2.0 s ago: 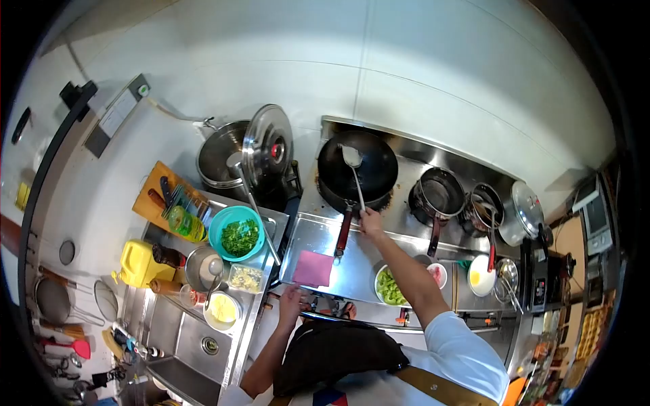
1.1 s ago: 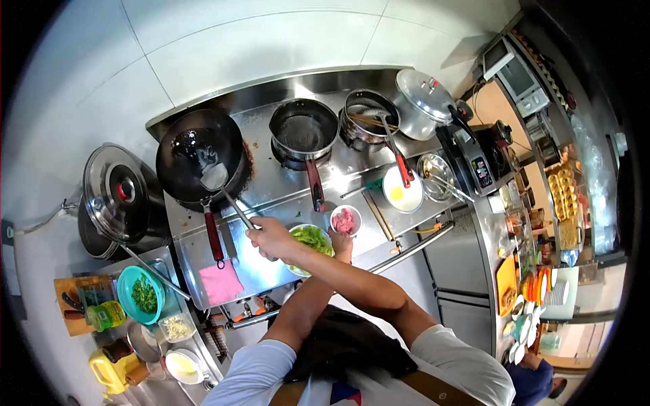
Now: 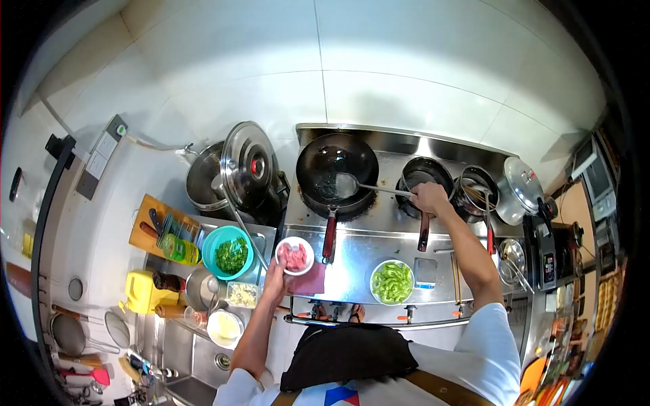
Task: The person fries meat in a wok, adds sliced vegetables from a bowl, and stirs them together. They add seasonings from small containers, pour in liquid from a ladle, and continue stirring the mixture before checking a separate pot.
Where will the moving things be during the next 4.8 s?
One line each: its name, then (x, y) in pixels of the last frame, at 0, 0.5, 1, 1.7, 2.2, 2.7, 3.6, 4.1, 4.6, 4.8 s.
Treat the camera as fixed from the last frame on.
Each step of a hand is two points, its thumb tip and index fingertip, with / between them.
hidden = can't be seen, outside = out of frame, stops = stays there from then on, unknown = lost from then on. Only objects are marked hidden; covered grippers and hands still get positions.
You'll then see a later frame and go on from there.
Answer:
long metal spatula: (372, 188) (362, 207) (363, 192) (354, 203) (350, 200) (352, 185) (355, 201) (358, 196) (350, 199) (339, 177)
small white meat bowl: (295, 256) (324, 169) (311, 164) (302, 259) (345, 270) stops
left hand: (282, 259)/(286, 254) (330, 177)/(316, 165) (306, 163)/(297, 158) (294, 263)/(298, 262) (339, 274)/(340, 268) (328, 242)/(333, 246) (287, 312)/(294, 315) (290, 352)/(293, 354) (278, 341)/(282, 342) (276, 341)/(281, 343)
right hand: (412, 200)/(412, 196) (373, 245)/(372, 248) (377, 231)/(377, 224) (382, 227)/(378, 221) (381, 227)/(381, 219) (370, 216)/(371, 209) (383, 222)/(381, 215) (386, 218)/(382, 209) (382, 221)/(380, 214) (363, 206)/(362, 200)

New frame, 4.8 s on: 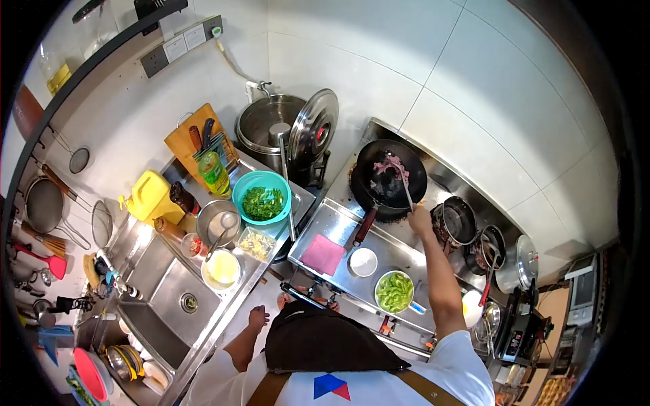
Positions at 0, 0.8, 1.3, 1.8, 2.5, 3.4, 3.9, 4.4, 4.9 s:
long metal spatula: (402, 180) (398, 187) (417, 187) (403, 184) (417, 204) (396, 203) (404, 199) (410, 206) (395, 180)
left hand: (264, 304)/(266, 308) (264, 302)/(267, 305) (260, 313)/(264, 317) (267, 312)/(268, 313) (227, 303)/(227, 302) (216, 296)/(211, 297) stops
right hand: (411, 214)/(411, 208) (417, 217)/(418, 213) (438, 198)/(438, 202) (429, 204)/(425, 199) (445, 230)/(439, 224) (411, 228)/(410, 221) (414, 228)/(413, 224) (441, 231)/(436, 223) (404, 206)/(405, 203)

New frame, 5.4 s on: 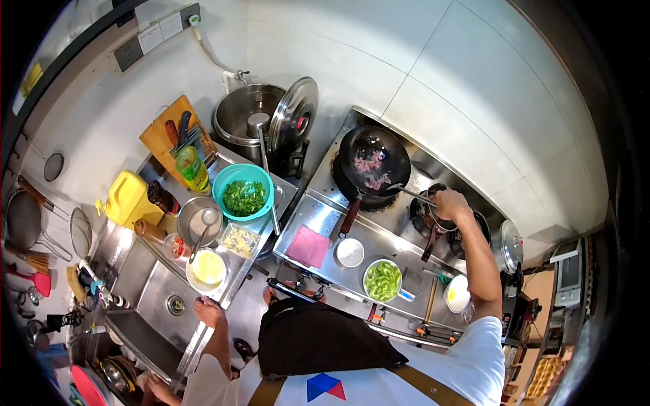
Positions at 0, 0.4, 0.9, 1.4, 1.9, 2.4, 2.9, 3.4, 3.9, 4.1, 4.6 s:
long metal spatula: (412, 194) (395, 170) (393, 166) (400, 183) (393, 169) (387, 193) (387, 174) (387, 186) (389, 188) (387, 197) (384, 170)
right hand: (442, 209)/(431, 202) (414, 198)/(411, 192) (407, 179)/(406, 181) (427, 200)/(423, 196) (405, 200)/(405, 194) (409, 220)/(406, 214) (395, 203)/(395, 196) (400, 215)/(401, 214) (405, 219)/(403, 215) (410, 222)/(410, 216) (398, 201)/(397, 198)

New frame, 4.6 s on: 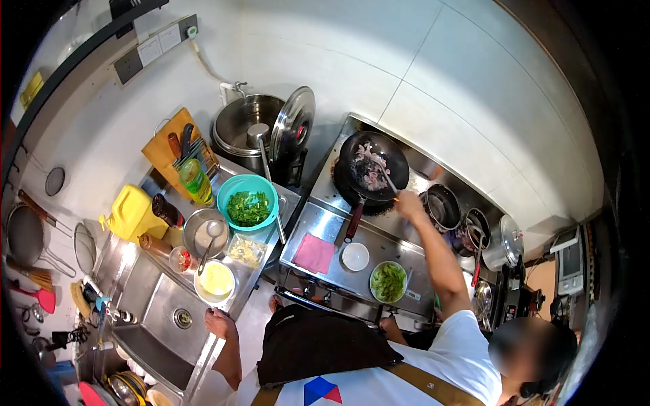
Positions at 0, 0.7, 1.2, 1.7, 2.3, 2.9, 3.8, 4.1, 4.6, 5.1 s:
long metal spatula: (385, 175) (403, 179) (404, 184) (402, 179) (392, 175) (391, 176) (393, 176) (385, 198) (386, 183) (392, 191)
right hand: (400, 203)/(399, 201) (420, 197)/(416, 195) (423, 181)/(423, 186) (428, 191)/(428, 195) (416, 187)/(413, 185) (406, 204)/(404, 198) (401, 204)/(401, 200) (405, 225)/(404, 222) (401, 210)/(399, 206) (413, 211)/(413, 207)

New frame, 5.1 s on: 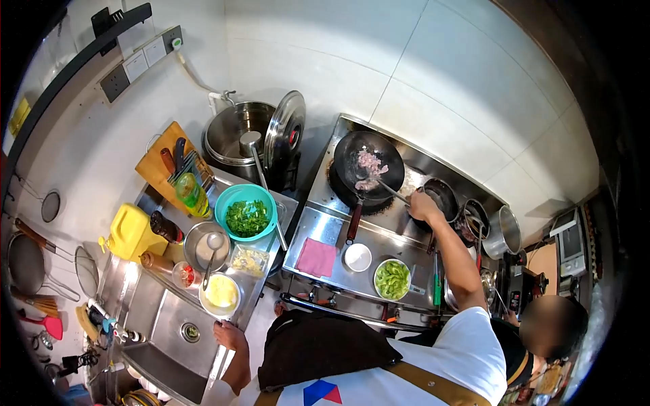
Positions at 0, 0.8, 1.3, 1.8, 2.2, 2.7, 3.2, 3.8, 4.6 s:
long metal spatula: (390, 190) (373, 188) (383, 182) (403, 174) (392, 172) (399, 172) (417, 196) (400, 193) (399, 175)
left hand: (224, 321)/(217, 322) (224, 322)/(217, 322) (223, 321)/(214, 321) (264, 323)/(248, 321) (299, 325)/(291, 322) (316, 320)/(311, 318) (322, 341)/(318, 339) (336, 378)/(333, 378) (336, 379)/(339, 378)
right hand: (412, 208)/(411, 204) (389, 215)/(390, 210) (395, 212)/(395, 205) (411, 178)/(412, 179) (409, 181)/(401, 181) (415, 195)/(412, 190) (450, 201)/(439, 198) (421, 204)/(417, 198) (411, 191)/(409, 188)

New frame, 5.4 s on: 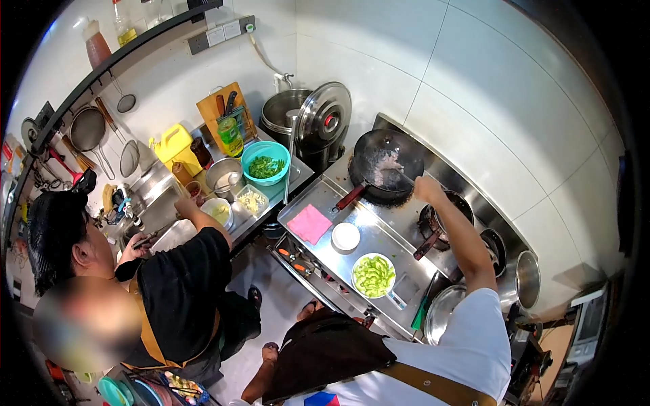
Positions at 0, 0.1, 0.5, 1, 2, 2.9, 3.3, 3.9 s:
long metal spatula: (403, 176) (403, 168) (398, 177) (398, 177) (401, 177) (401, 174) (407, 187) (384, 157)
left hand: (277, 346)/(277, 343) (274, 344)/(276, 343) (275, 349)/(276, 350) (275, 346)/(277, 347) (285, 334)/(285, 334) (329, 268)/(326, 270) (356, 280)/(351, 276) (351, 268)/(353, 262)
right hand: (420, 192)/(421, 190) (415, 189)/(417, 187) (415, 193)/(417, 191) (414, 192)/(416, 189) (411, 197)/(412, 194) (411, 205)/(411, 199) (427, 217)/(424, 211) (387, 179)/(390, 173)

